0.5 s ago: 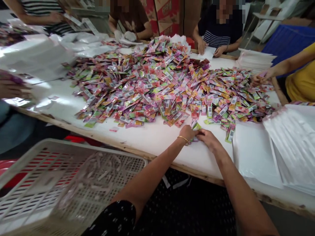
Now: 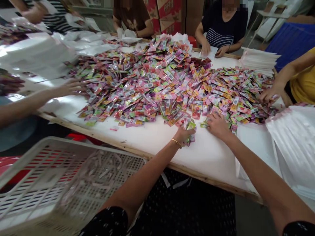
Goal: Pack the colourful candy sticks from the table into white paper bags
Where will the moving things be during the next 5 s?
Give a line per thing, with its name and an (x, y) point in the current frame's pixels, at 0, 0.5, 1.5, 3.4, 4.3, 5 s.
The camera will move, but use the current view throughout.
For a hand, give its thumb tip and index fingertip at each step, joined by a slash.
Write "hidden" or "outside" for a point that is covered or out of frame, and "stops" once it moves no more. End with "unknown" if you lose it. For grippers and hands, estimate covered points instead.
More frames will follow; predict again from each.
bunch of green and purple candy sticks: (189, 130) (193, 134) (177, 130) (206, 105) (208, 125) (207, 126)
white paper bag: (257, 149) (257, 149) (260, 179) (198, 142) (209, 143) (204, 140)
left hand: (196, 131)/(193, 129) (199, 133)/(196, 131) (184, 126)/(181, 127) (202, 121)/(197, 113) (200, 137)/(211, 121) (200, 131)/(207, 121)
right hand: (209, 124)/(207, 124) (195, 138)/(193, 138) (243, 127)/(242, 124) (227, 102)/(216, 105) (229, 121)/(218, 117) (224, 121)/(215, 115)

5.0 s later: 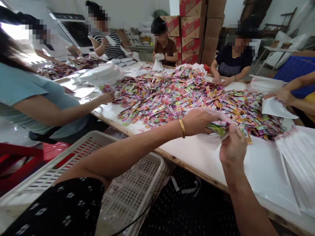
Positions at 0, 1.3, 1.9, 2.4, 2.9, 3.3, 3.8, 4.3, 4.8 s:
white paper bag: (217, 136) (212, 135) (226, 142) (233, 145) (229, 142) stops
bunch of pink and purple candy sticks: hidden hidden hidden hidden (185, 123) (194, 141) (185, 144) (199, 149) (167, 136)
right hand: (231, 123)/(225, 121) (226, 127)/(221, 126) unknown

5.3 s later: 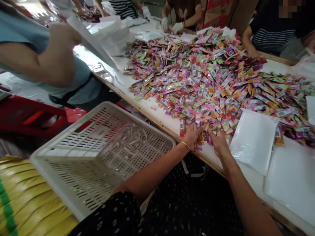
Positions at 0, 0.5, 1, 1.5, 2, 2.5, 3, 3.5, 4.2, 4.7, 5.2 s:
white paper bag: (253, 140) (253, 140) (253, 140) (253, 140) (253, 140) (253, 140) (249, 141) (254, 149) (260, 165) (263, 165) (259, 161)
bunch of pink and purple candy sticks: (199, 131) (190, 127) (172, 124) (166, 124) (167, 124) (207, 132) (228, 121) (309, 112) outside outside (289, 159)
left hand: (208, 125)/(204, 127) (194, 116)/(193, 118) (174, 116)/(176, 117) (168, 116)/(169, 118) (168, 117)/(169, 119) (221, 135)/(215, 127) (231, 115)/(232, 116) (309, 131)/(302, 116) (313, 173)/(297, 143) (311, 171)/(304, 143) (277, 164)/(267, 158)
right hand: (208, 128)/(209, 128) (202, 129)/(200, 123) (198, 134)/(199, 135) (207, 132)/(208, 131) (183, 130)/(184, 127) (209, 135)/(208, 130) (258, 122)/(259, 118) (269, 147)/(266, 141) outside/(296, 152) outside/(300, 156) outside/(298, 154)

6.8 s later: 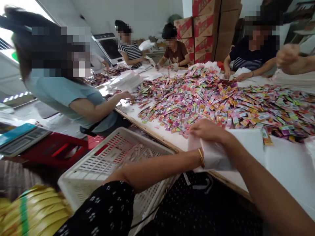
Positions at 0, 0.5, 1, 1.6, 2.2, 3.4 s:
white paper bag: (217, 149) (203, 151) (206, 152) (208, 156) (208, 163) (221, 171)
right hand: (191, 133)/(191, 140) (212, 173)/(213, 185) (205, 176)/(207, 184) (213, 182)/(216, 190) (235, 195)/(235, 190) (238, 194)/(223, 186)

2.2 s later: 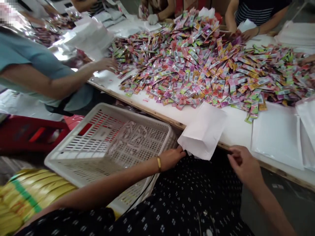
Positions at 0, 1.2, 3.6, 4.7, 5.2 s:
white paper bag: (204, 130) (216, 137) hidden hidden hidden
bunch of red and pink candy sticks: hidden hidden hidden (226, 127) (238, 125)
left hand: (179, 157)/(181, 158) (201, 149)/(208, 147) (171, 88)/(172, 89) (215, 113)/(211, 112) (233, 116)/(231, 115)
right hand: (229, 154)/(229, 150) (232, 153)/(219, 148) (218, 123)/(216, 125) (226, 120)/(227, 122) (238, 123)/(241, 118)

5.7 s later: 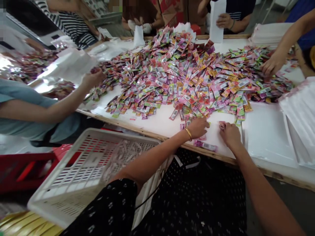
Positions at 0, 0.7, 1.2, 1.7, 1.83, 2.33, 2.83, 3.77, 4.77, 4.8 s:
bunch of red and pink candy sticks: (223, 127) (225, 126) (219, 132) (215, 133) (218, 134) (217, 135) (202, 132) (217, 130) (183, 104) (184, 106)
white paper bag: (270, 134) (270, 134) (270, 134) (270, 134) (270, 134) (270, 134) (270, 134) (270, 134) (246, 146) (237, 145)
left hand: (207, 132)/(210, 130) (205, 146)/(208, 142) (215, 129)/(214, 131) (175, 123)/(179, 121) (179, 132)/(185, 121) (184, 131)/(182, 120) (182, 126)/(176, 130) (226, 128)/(223, 130) (192, 100)/(192, 104) (193, 99)/(193, 103)
right hand: (222, 130)/(225, 125) (223, 128)/(223, 122) (214, 123)/(218, 123) (208, 126)/(214, 124) (211, 126)/(217, 124) (209, 127)/(216, 126) (194, 126)/(198, 121) unknown

